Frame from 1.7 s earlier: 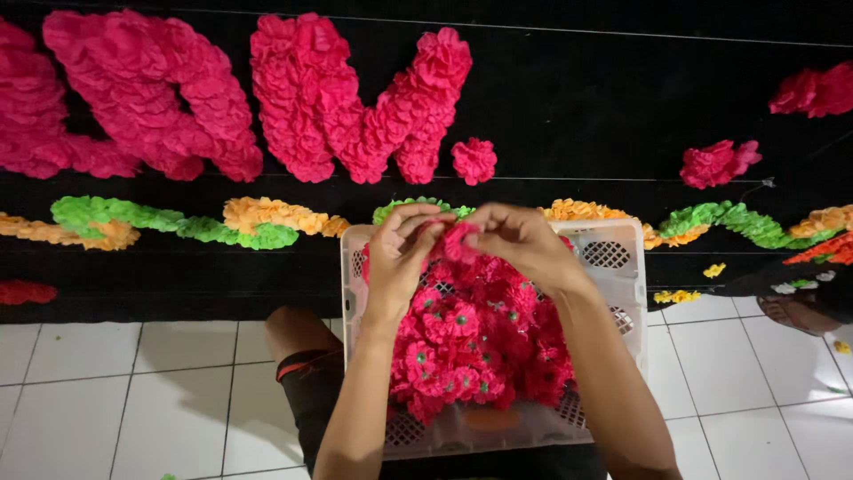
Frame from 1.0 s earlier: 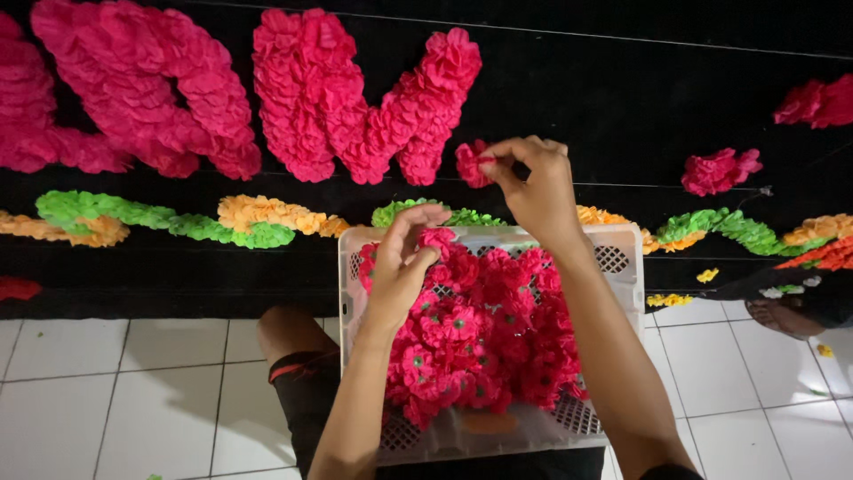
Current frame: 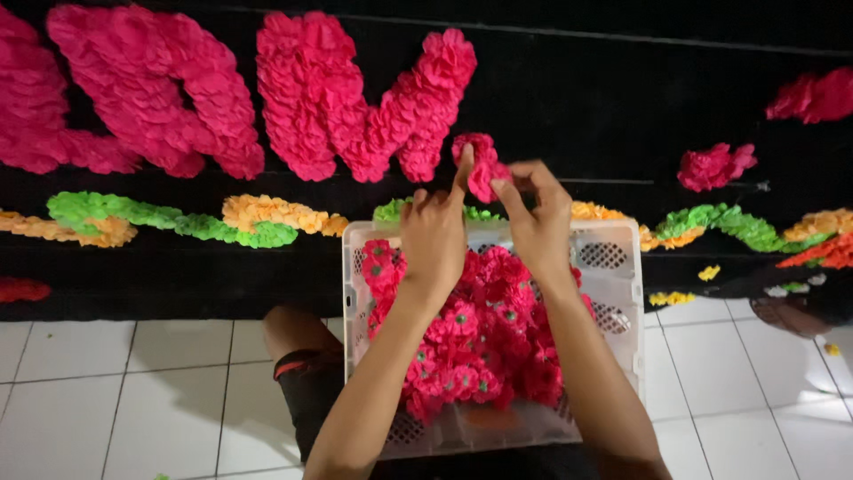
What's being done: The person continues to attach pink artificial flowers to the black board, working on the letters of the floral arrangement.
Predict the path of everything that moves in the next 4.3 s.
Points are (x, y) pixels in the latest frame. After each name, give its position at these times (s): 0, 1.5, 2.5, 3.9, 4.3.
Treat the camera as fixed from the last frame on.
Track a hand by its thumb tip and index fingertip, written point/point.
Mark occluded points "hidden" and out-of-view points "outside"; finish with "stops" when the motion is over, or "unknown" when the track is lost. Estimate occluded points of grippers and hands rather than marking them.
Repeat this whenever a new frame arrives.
pink artificial flower: (488, 180) (478, 163) (478, 163) hidden hidden
small bunch of pink flowers: (714, 167) (687, 206) (518, 321) (429, 272) (424, 257)
left hand: (453, 204)/(467, 154) (465, 347)/(473, 322) (534, 352)/(520, 309) (438, 281)/(429, 262) (432, 257)/(412, 239)
right hand: (494, 180)/(498, 173) (683, 218)/(696, 210) (523, 334)/(523, 310) (491, 147)/(491, 144) (453, 197)/(470, 184)

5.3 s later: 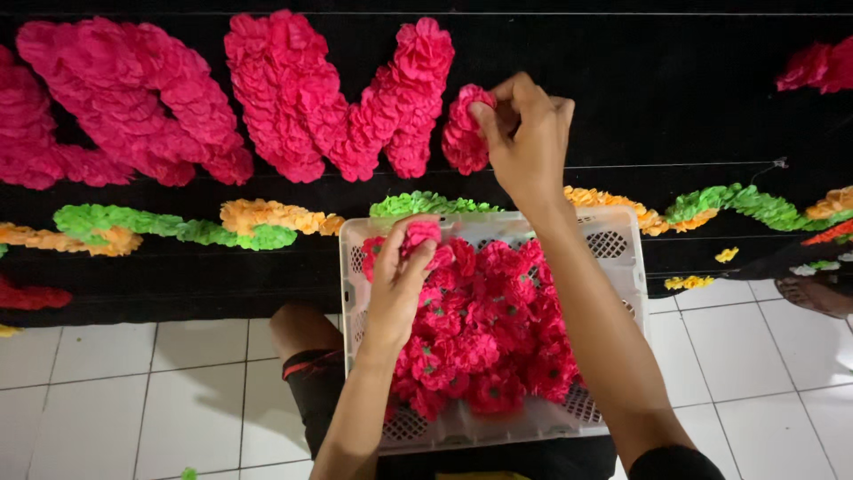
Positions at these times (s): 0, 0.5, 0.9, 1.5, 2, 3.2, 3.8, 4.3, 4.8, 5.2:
small bunch of pink flowers: (421, 236) (448, 226) (419, 220) (426, 198) (502, 136) hidden hidden hidden hidden hidden
long bunch of pink flowers: (817, 67) (817, 67) (817, 67) (817, 67) (817, 67) (827, 61) (524, 200) (458, 201) (433, 174) (445, 155)
left hand: (432, 241)/(434, 220) (452, 255)/(454, 201) (421, 218)/(429, 195) (426, 210)/(416, 195) (474, 181)/(474, 116) (508, 298)/(501, 246) (517, 201)/(507, 170) (451, 204)/(450, 173) (446, 186)/(435, 157) (446, 168)/(437, 130)
right hand: (473, 105)/(493, 113) (449, 221)/(445, 213) (491, 151)/(490, 152) (475, 89)/(491, 95) (498, 140)/(508, 124) (852, 49)/outside (539, 221)/(548, 180) (487, 208)/(495, 191) (498, 75)/(506, 64) (494, 68)/(531, 68)

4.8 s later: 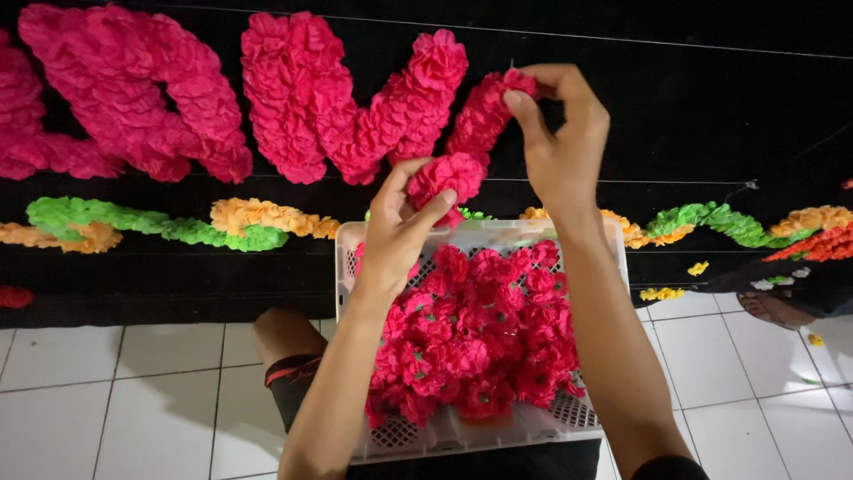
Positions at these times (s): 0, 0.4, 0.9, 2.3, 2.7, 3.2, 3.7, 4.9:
long bunch of pink flowers: (446, 181) (463, 164) (406, 202) (461, 231) hidden hidden hidden hidden
left hand: (452, 194)/(441, 165) (455, 176)/(446, 138) (399, 176)/(402, 165) (461, 248)/(451, 200) (490, 391)/(478, 321) (448, 388)/(444, 345) (424, 363)/(414, 319) (441, 263)/(434, 236)
right hand: (510, 88)/(519, 78) (507, 81)/(542, 84) (520, 157)/(533, 157) (489, 171)/(492, 174) (495, 238)/(494, 208) (559, 228)/(549, 258) (505, 310)/(507, 297) (497, 250)/(505, 239)

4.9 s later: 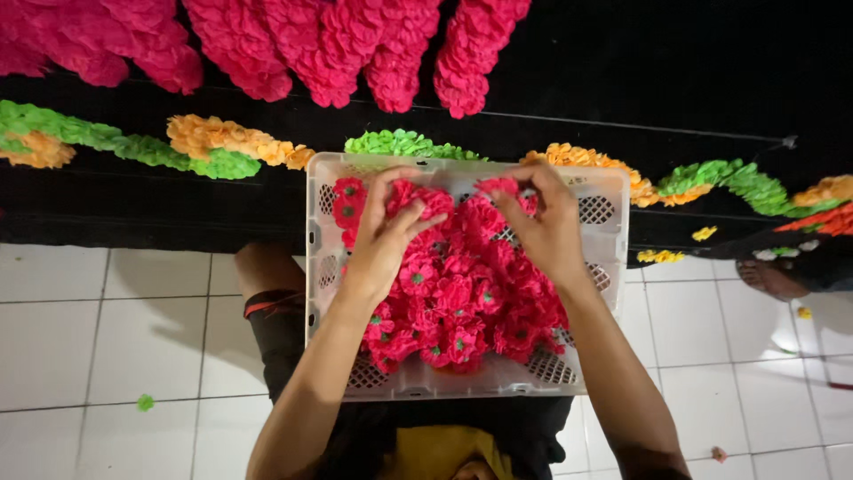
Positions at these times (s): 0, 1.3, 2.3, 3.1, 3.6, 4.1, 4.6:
pink artificial flower: (498, 191) (454, 166) (505, 70) hidden hidden hidden hidden
pink artificial flower: (416, 203) (418, 155) (452, 187) (512, 90) (515, 59) (522, 34) (516, 29)
pink artificial flower: hidden hidden hidden hidden hidden (460, 198) (442, 194)
left hand: (424, 203)/(418, 171) (441, 156)/(430, 138) (453, 190)/(446, 172) (492, 304)/(491, 261) (483, 312)/(493, 286) (461, 213)/(466, 179) (451, 219)/(452, 193)
right hand: (487, 193)/(498, 180) (459, 172)/(468, 173) (498, 68)/(503, 62) (514, 105)/(529, 88) (517, 64)/(527, 51) (520, 30)/(526, 44) (456, 186)/(462, 146)

